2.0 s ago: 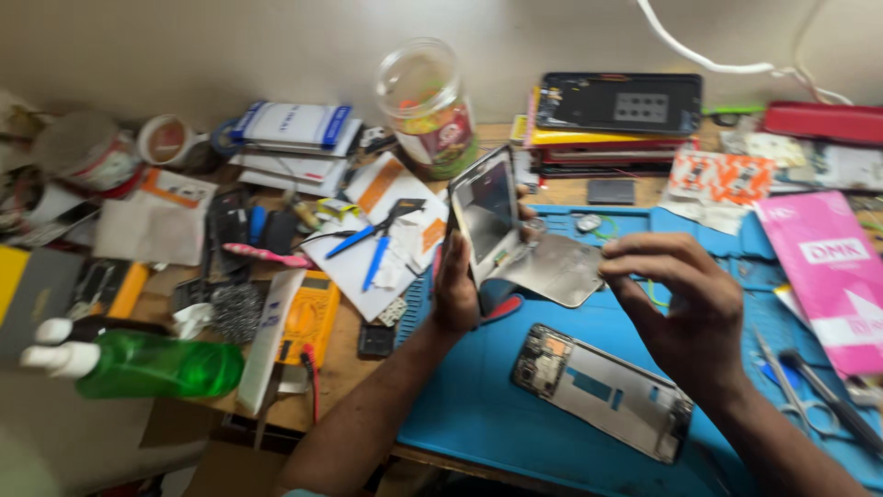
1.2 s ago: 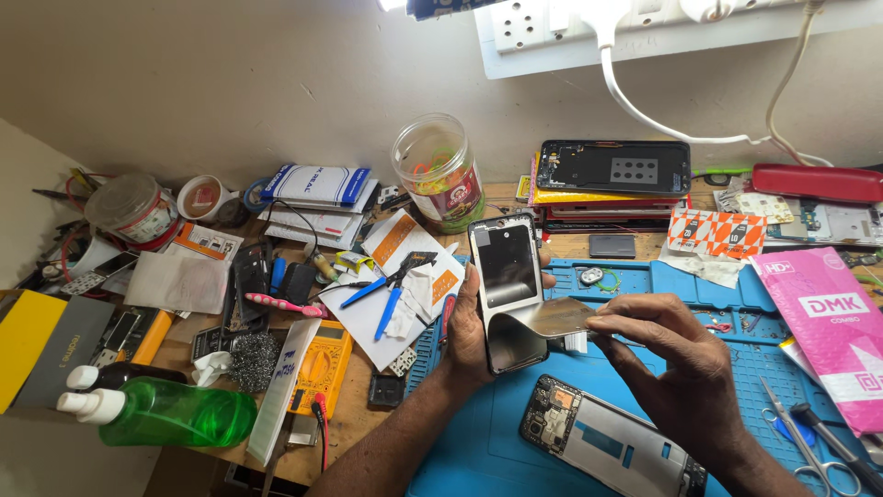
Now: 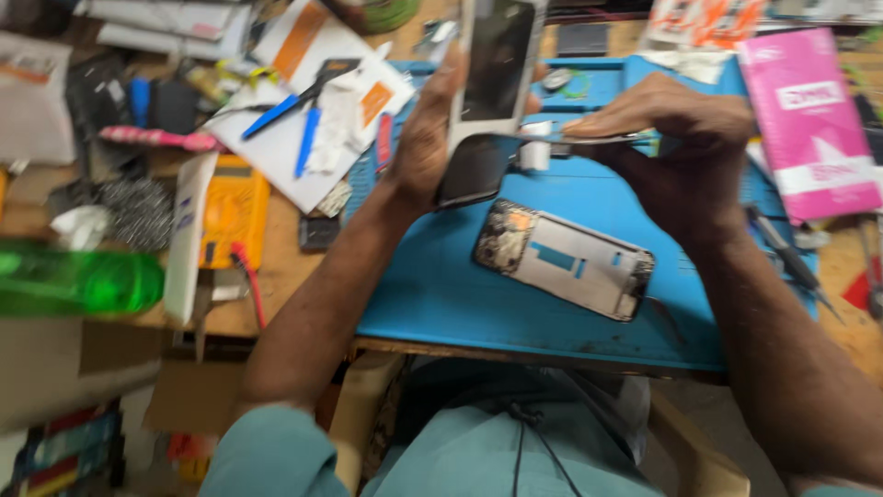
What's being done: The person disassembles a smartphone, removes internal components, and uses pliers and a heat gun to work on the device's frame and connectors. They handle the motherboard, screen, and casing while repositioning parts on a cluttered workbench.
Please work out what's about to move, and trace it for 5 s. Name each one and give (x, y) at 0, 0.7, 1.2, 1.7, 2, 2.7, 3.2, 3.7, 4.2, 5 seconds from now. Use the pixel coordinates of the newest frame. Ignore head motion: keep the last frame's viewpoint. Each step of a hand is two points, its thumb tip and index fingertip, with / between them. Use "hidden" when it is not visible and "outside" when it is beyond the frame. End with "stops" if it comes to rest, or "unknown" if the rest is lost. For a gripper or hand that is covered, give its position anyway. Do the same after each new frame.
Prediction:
silver phone midframe with black pad: (490, 94) (487, 80) (487, 84) (516, 99) (526, 76) (514, 113) (503, 121) (506, 121) (522, 128) (525, 128)
phone display panel: (579, 141) (564, 152) (568, 149) (499, 100) hidden hidden hidden hidden hidden hidden
crumpled white tissue: hidden hidden hidden hidden (545, 109) (533, 144) (684, 46) (676, 56) stops
clear film with orange pull tab: hidden hidden hidden hidden (513, 82) (504, 124) (498, 136) (504, 143) (516, 139) (518, 146)
left hand: (440, 61)/(516, 50) (440, 46)/(509, 40) (448, 63)/(501, 55) (512, 80)/outside (425, 47)/(470, 13) (445, 74)/(536, 64) (429, 69)/(538, 70) (441, 81)/(537, 80) (461, 104)/(549, 92) (472, 111)/(555, 100)
right hand: (572, 145)/(582, 129) (567, 163)/(571, 137) (579, 154)/(586, 134) (534, 171)/(546, 76) (557, 134)/(547, 73) (531, 167)/(530, 130) (696, 44)/(691, 11) (513, 178)/(493, 126) (506, 186)/(511, 167) (514, 179)/(517, 159)

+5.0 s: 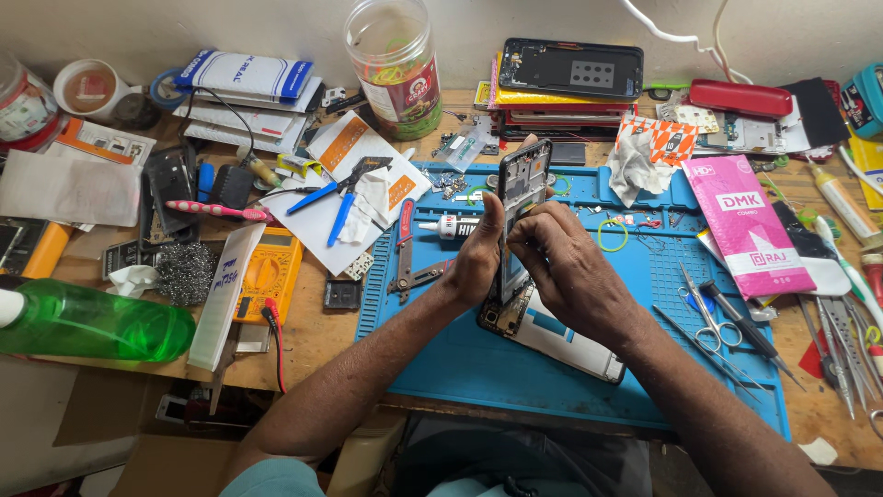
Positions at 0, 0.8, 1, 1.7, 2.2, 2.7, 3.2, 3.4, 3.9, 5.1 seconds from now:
silver phone midframe with black pad: (521, 214) (516, 211) (515, 210) (517, 211) (516, 210) (509, 204) (523, 217) (524, 217) (521, 215) (473, 196)
clear film with orange pull tab: (516, 226) (513, 225) (514, 223) (515, 220) (513, 220) (506, 217) (520, 227) (520, 226) hidden (476, 206)
left hand: (480, 199)/(544, 194) (472, 192)/(535, 179) (471, 188)/(538, 180) (474, 181)/(538, 181) (467, 176)/(537, 175) (462, 183)/(532, 177) (490, 177)/(542, 187) (491, 176)/(545, 193) (485, 188)/(546, 195) (421, 165)/(491, 159)
right hand: (513, 252)/(516, 236) (513, 245)/(522, 245) (511, 243)/(517, 239) (505, 248)/(515, 252) (510, 239)/(516, 244) (497, 254)/(512, 258) (510, 254)/(522, 253) (512, 255)/(525, 255) (507, 243)/(525, 245) (499, 245)/(497, 203)

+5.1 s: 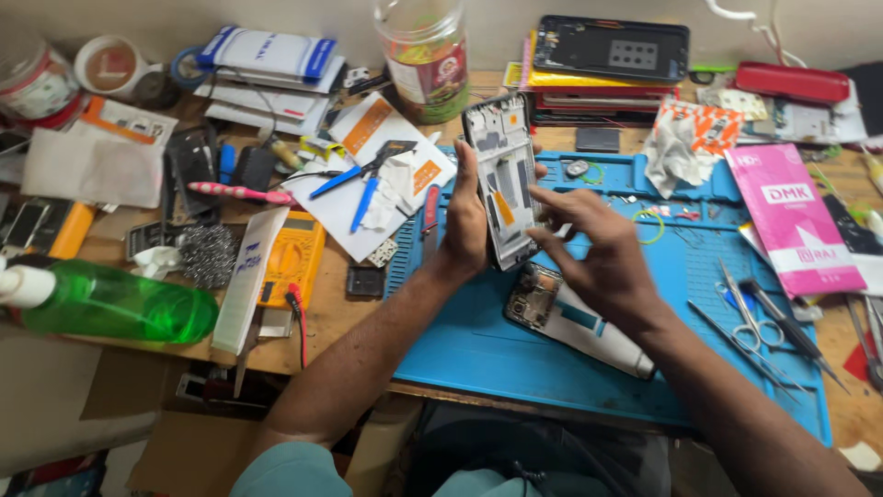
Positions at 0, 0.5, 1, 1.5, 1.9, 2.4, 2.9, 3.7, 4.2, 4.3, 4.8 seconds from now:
silver phone midframe with black pad: (504, 182) (512, 201) (509, 199) (501, 195) (504, 199) (516, 207) (508, 202) (529, 221) (541, 242) stops
clear film with orange pull tab: (506, 193) (525, 206) (526, 204) (517, 220) (518, 218) (529, 212) (525, 212) (543, 216) (560, 220) (560, 223) (675, 117)
left hand: (451, 149)/(523, 143) (468, 151)/(543, 163) (453, 150)/(537, 162) (446, 157)/(523, 164) (452, 154)/(528, 160) (469, 153)/(539, 170) (459, 151)/(533, 166) (501, 159)/(565, 199) (526, 172)/(584, 224) (528, 175)/(585, 227) (514, 168)/(581, 204)
right hand: (532, 234)/(531, 190) (646, 153)/(641, 170) (588, 212)/(596, 198) (542, 260)/(529, 245) (539, 256)/(540, 243) (549, 229)/(556, 217) (547, 242)/(547, 214) (572, 222)/(571, 208) (602, 206)/(601, 199) (606, 207)/(601, 202) (724, 156)/(737, 135)

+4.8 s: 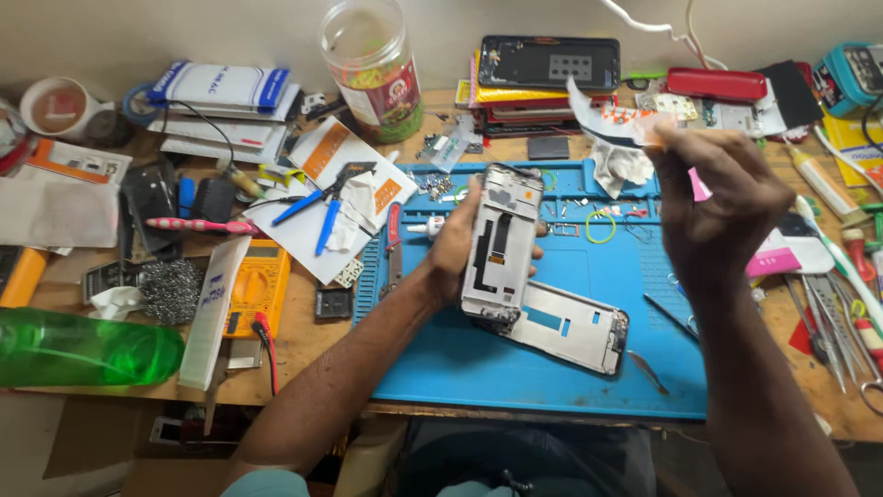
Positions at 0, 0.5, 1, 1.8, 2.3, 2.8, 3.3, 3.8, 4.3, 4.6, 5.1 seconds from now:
silver phone midframe with black pad: (501, 244) (493, 225) (503, 235) (463, 190) (536, 120) (545, 132) (513, 171) (526, 154) (485, 169) (448, 166) (444, 167)
phone display panel: hidden hidden hidden hidden (472, 202) (365, 177) (449, 223) (384, 176) (321, 188) stops
clear film with orange pull tab: (610, 121) (570, 210) hidden hidden hidden (572, 250) stops
left hand: (471, 180)/(539, 208) (451, 173)/(521, 192) (468, 182)/(530, 214) (416, 165)/(476, 154) (431, 159)/(478, 150) (359, 150)/(337, 124) (440, 189)/(422, 136) (398, 218)/(375, 155) (433, 153)/(445, 138) (393, 141)/(405, 129) (381, 137)/(401, 145)
right hand: (655, 154)/(663, 135) (608, 207)/(594, 181) (517, 232)/(515, 220) (489, 265)/(514, 200) (562, 202)/(551, 154) (603, 169)/(547, 162) (579, 191)/(531, 187) (596, 188)/(556, 182) (582, 180)/(553, 177) (623, 262)/(615, 220) (603, 356)/(591, 302)

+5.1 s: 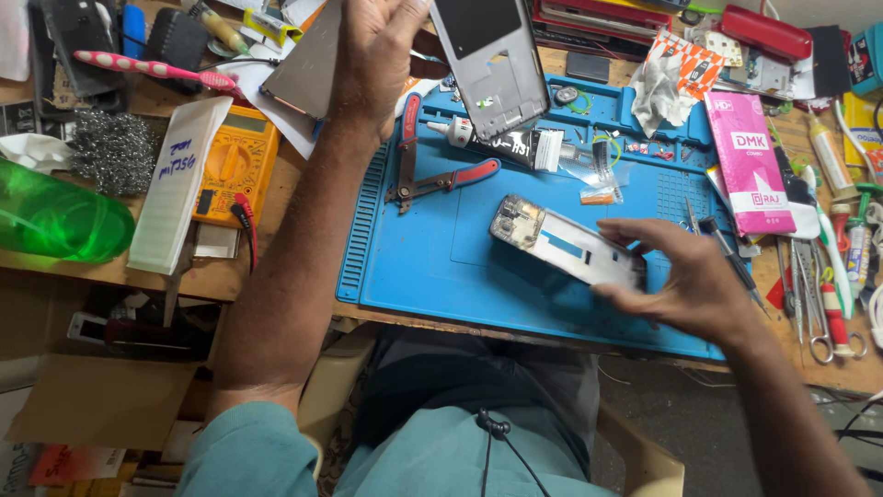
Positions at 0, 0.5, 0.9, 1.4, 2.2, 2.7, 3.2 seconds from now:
silver phone midframe with black pad: (490, 52) (491, 59) (488, 101) (488, 282) (445, 278) (452, 287) (539, 268)
phone frame with motherboard and blue pad: (567, 246) (579, 252) (573, 247) (581, 244) (581, 244) (614, 210) (655, 169)
left hand: outside/(445, 12) outside/(442, 13) (430, 71)/(435, 31) (441, 271)/(425, 221) (425, 235)/(426, 189) (495, 239)/(497, 227) (588, 237)/(594, 219)
right hand: (609, 285)/(603, 234) (631, 215)/(614, 225) (591, 296)/(602, 212) (502, 364)/(537, 264) (560, 329)/(600, 259) (629, 259)/(658, 179) (669, 200)/(699, 119)

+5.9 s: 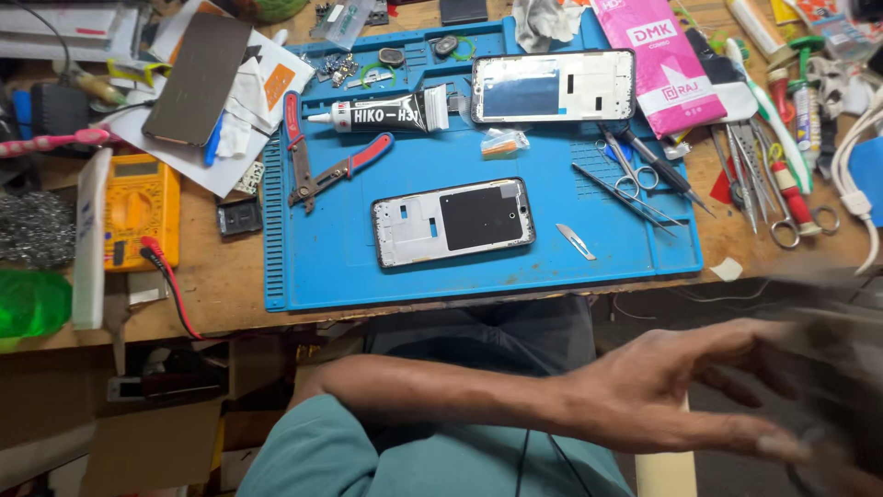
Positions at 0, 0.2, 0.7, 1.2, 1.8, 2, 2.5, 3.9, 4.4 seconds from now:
dark gray handheld power tool: (835, 380) (722, 312) (790, 332) (647, 166) (626, 151) (628, 150) (621, 147) (616, 144) (613, 154)
left hand: (757, 438)/(781, 346) (727, 356)/(725, 330) (537, 347)/(549, 258) (410, 275)/(381, 189) stops
right hand: (875, 354)/outside (800, 396)/(818, 391) (853, 341)/(881, 320) (620, 160)/(676, 125) (579, 162)/(631, 126) (580, 162)/(635, 122) (572, 159)/(619, 123) (563, 162)/(610, 122) (568, 169)/(614, 120)

